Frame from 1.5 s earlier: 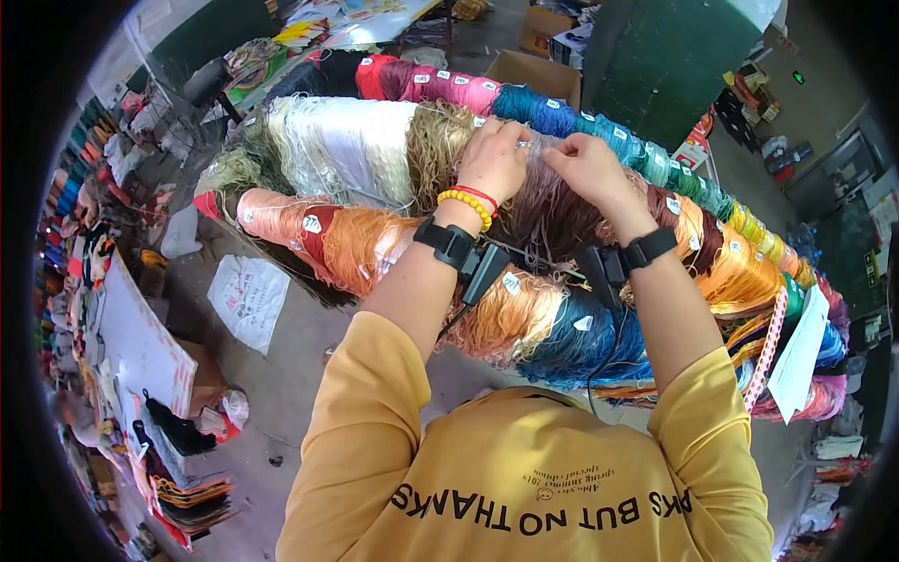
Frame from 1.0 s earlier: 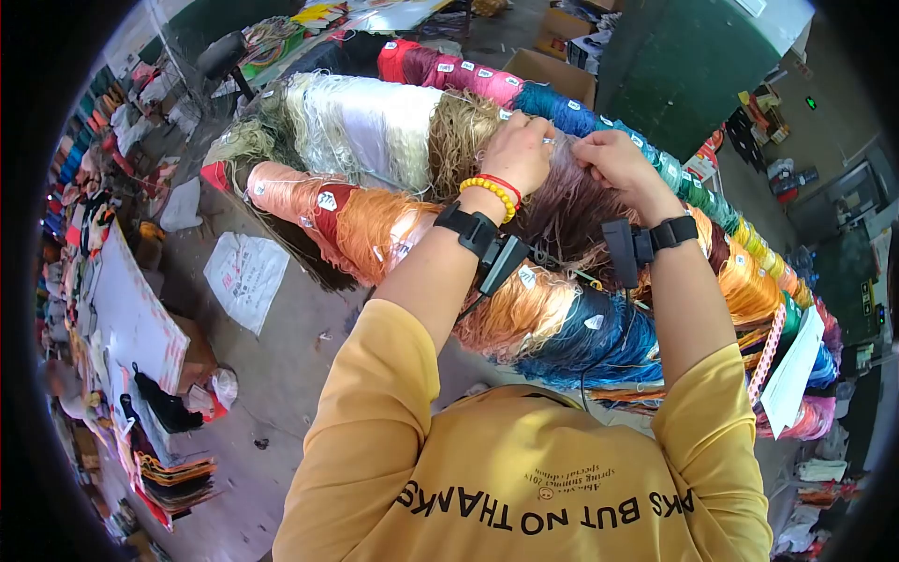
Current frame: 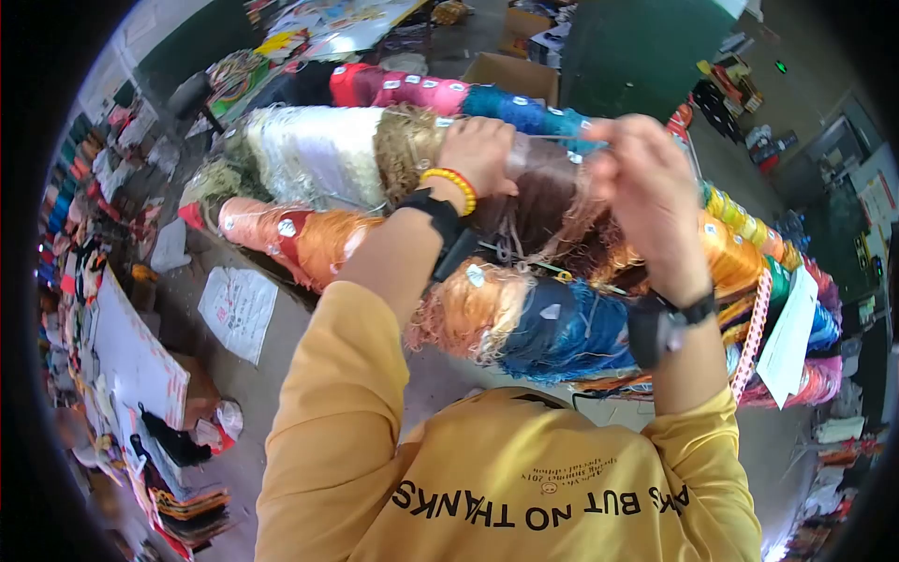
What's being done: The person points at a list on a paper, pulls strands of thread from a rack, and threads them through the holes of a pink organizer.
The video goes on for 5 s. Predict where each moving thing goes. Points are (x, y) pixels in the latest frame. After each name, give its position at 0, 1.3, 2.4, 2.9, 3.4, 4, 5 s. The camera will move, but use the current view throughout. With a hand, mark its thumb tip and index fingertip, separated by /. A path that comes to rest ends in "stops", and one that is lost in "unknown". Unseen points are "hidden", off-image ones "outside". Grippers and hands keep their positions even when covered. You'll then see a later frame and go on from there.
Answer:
pink perforated thread organizer: (753, 334) (727, 343) (724, 349) (724, 347) (739, 314) (742, 303) (741, 323)
mauve thread strands: (559, 139) (799, 354) (797, 356) (799, 364) (756, 307) (735, 322) (715, 325)
left hand: (510, 182)/(508, 135) (753, 307)/(753, 304) (744, 307)/(743, 306) (771, 309)/(771, 320) (740, 268)/(740, 282) (719, 300)/(721, 283) (747, 291)/(745, 295)
right hand: (634, 138)/(616, 131) (769, 311)/(768, 310) (761, 321)/(762, 317) (763, 323)/(763, 324) (752, 338)/(779, 317) (749, 329)/(781, 309) (762, 357)/(779, 338)

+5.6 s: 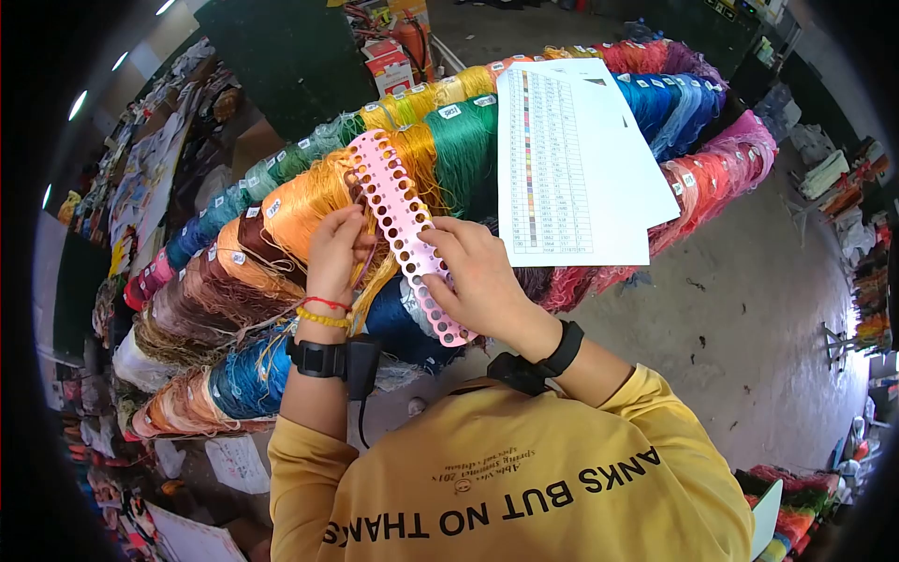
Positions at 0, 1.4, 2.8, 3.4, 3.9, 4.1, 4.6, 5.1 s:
mauve thread strands: (302, 312) (194, 366) hidden hidden hidden hidden hidden hidden
left hand: (355, 214)/(362, 209) (174, 378)/(179, 370) (150, 339)/(139, 318) (150, 359)/(149, 350) (159, 359)/(161, 352) (162, 359)/(163, 352) (156, 353)/(160, 346) (157, 339)/(163, 343)
right hand: (433, 279)/(429, 235) (216, 388)/(204, 367) (156, 339)/(164, 334) (161, 336)/(168, 334) (161, 337)/(169, 333) (161, 338)/(169, 334) (159, 345)/(161, 346) (161, 348)/(163, 351)

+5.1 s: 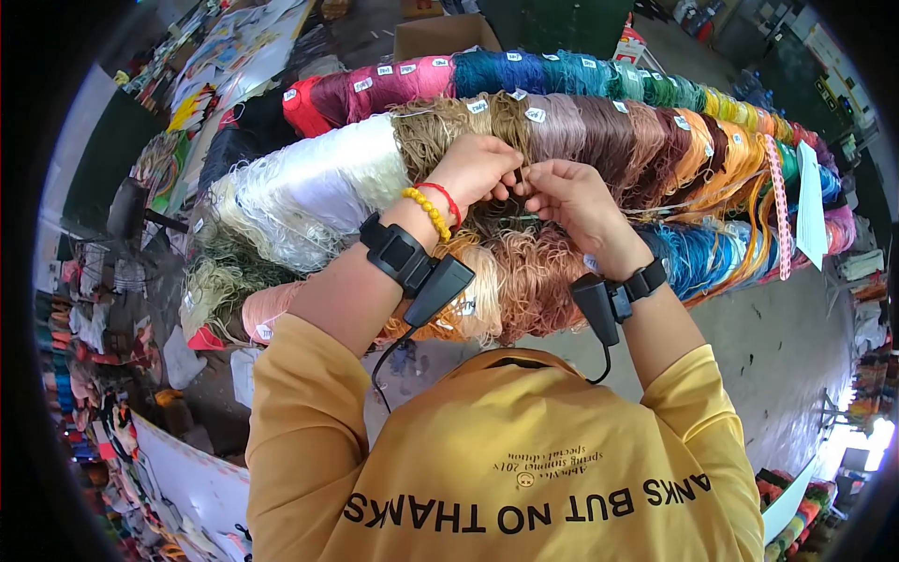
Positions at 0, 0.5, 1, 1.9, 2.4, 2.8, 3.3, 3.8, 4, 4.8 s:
olive-brown thread strands: (518, 176) (520, 178) (520, 164) (686, 210) (673, 210) (660, 210) (649, 211) (644, 217) stops
left hand: (520, 154)/(519, 166) (522, 166)/(522, 174) (517, 171)/(508, 160) (519, 159)/(524, 86) (534, 128)/(513, 76) (511, 119)/(513, 92) (508, 119)/(514, 93) (505, 120)/(515, 95) (506, 118)/(522, 91) (504, 116)/(516, 95)
right hand: (533, 171)/(525, 178) (533, 176)/(524, 178) (527, 171)/(529, 182) (853, 371)/(842, 377) (827, 372)/(834, 351) (545, 141)/(552, 134) (537, 131)/(549, 134) (528, 147)/(542, 147) (528, 142)/(542, 142) (513, 152)/(514, 156)

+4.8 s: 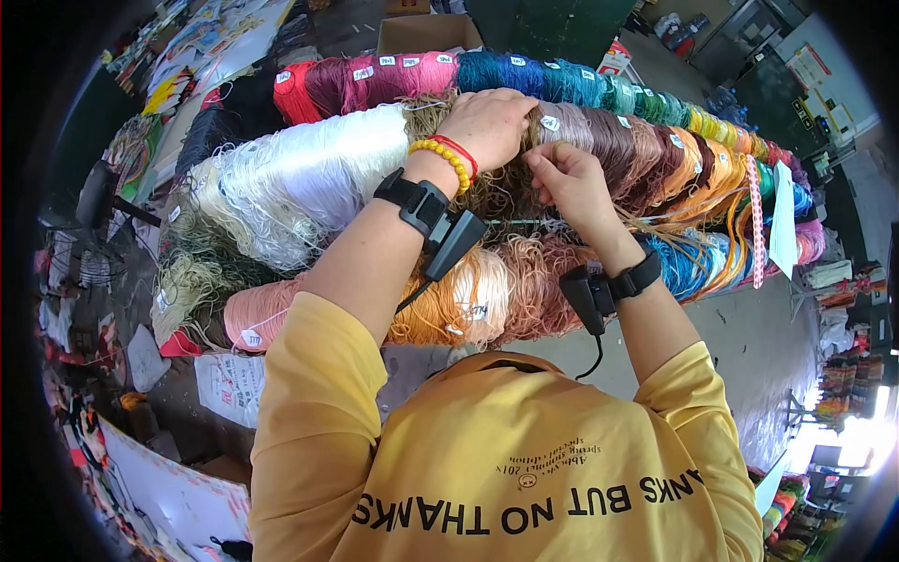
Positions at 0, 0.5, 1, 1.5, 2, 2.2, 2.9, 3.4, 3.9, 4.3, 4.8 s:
olive-brown thread strands: (646, 229) (650, 233) (643, 245) (663, 242) (677, 240) (640, 215) (648, 247) (647, 245) (653, 244) stops
left hand: (519, 120)/(532, 101) (522, 127)/(533, 97) (531, 153)/(535, 95) (530, 153)/(539, 94) (508, 156)/(520, 91) (507, 155)/(517, 94) (507, 154)/(519, 94) (506, 153)/(518, 94) (530, 152)/(516, 94) (523, 148)/(517, 97) (531, 164)/(543, 80)
right hand: (529, 157)/(527, 162) (544, 177)/(531, 180) (727, 290)/(707, 279) (834, 453)/(831, 458) (569, 181)/(563, 177) (531, 161)/(544, 161) (538, 169)/(543, 164) (542, 159)/(545, 159) (553, 150)/(549, 156) (554, 155)/(547, 154) (551, 155)/(544, 162)

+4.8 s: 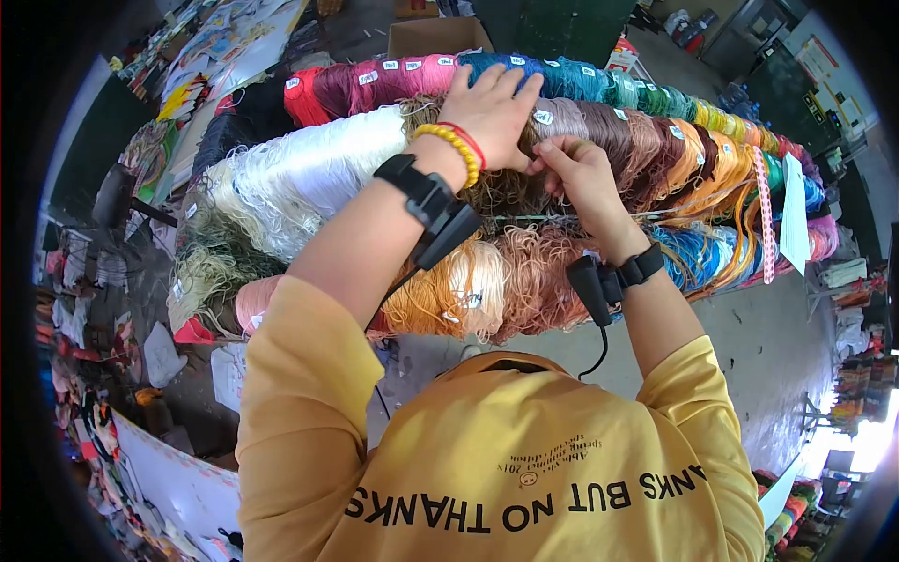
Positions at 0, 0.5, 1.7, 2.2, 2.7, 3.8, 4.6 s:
olive-brown thread strands: (653, 232) (589, 213) (774, 401) (795, 372) (807, 324) (764, 192) (757, 189)
left hand: (525, 158)/(533, 75) (513, 151)/(519, 101) (769, 299)/(778, 272) (815, 366)/(807, 365) (806, 307)/(801, 317) (763, 194)/(762, 190) (755, 191)/(754, 187)
right hand: (542, 147)/(537, 154) (609, 236)/(604, 247) (790, 407)/(790, 404) (820, 365)/(820, 363) (836, 325)/(829, 324) (773, 199)/(773, 194) (766, 190)/(766, 192)

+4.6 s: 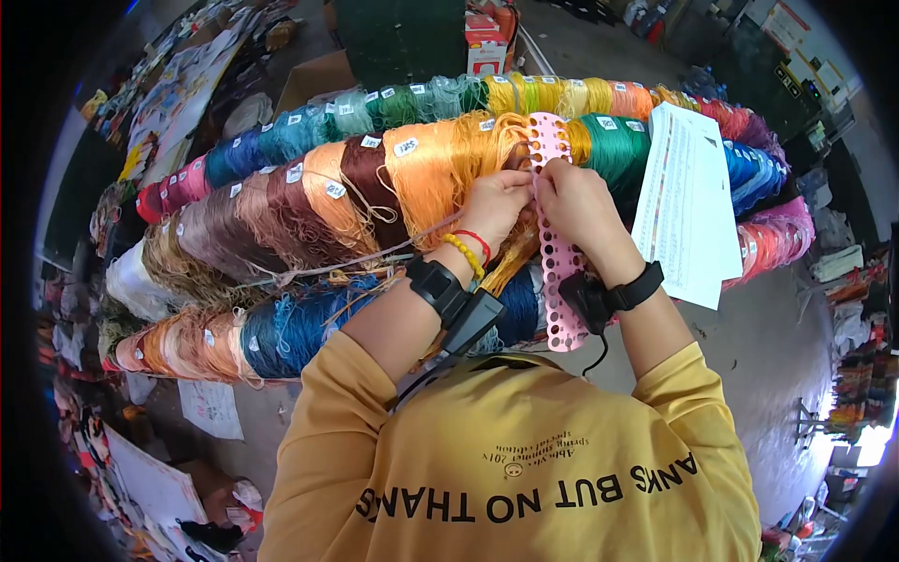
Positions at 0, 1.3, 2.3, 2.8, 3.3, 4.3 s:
pink perforated thread organizer: (556, 236) (556, 241) (555, 240) (542, 238) (565, 239) (558, 264)
mauve thread strands: (368, 256) (368, 256) (368, 256) hidden hidden (448, 194)
olive-brown thread strands: (532, 183) (522, 189) (544, 231) (508, 211) (377, 225) hidden
left hand: (532, 187)/(537, 180) (516, 201)/(514, 197) (449, 170)/(493, 190) (375, 198)/(424, 221) (198, 251)/(197, 251) (415, 157)/(413, 156)
right hand: (544, 181)/(552, 183) (550, 207)/(554, 191) (572, 179)/(572, 202) (562, 181)/(563, 203) (589, 187)/(584, 205) (580, 223)/(585, 242)

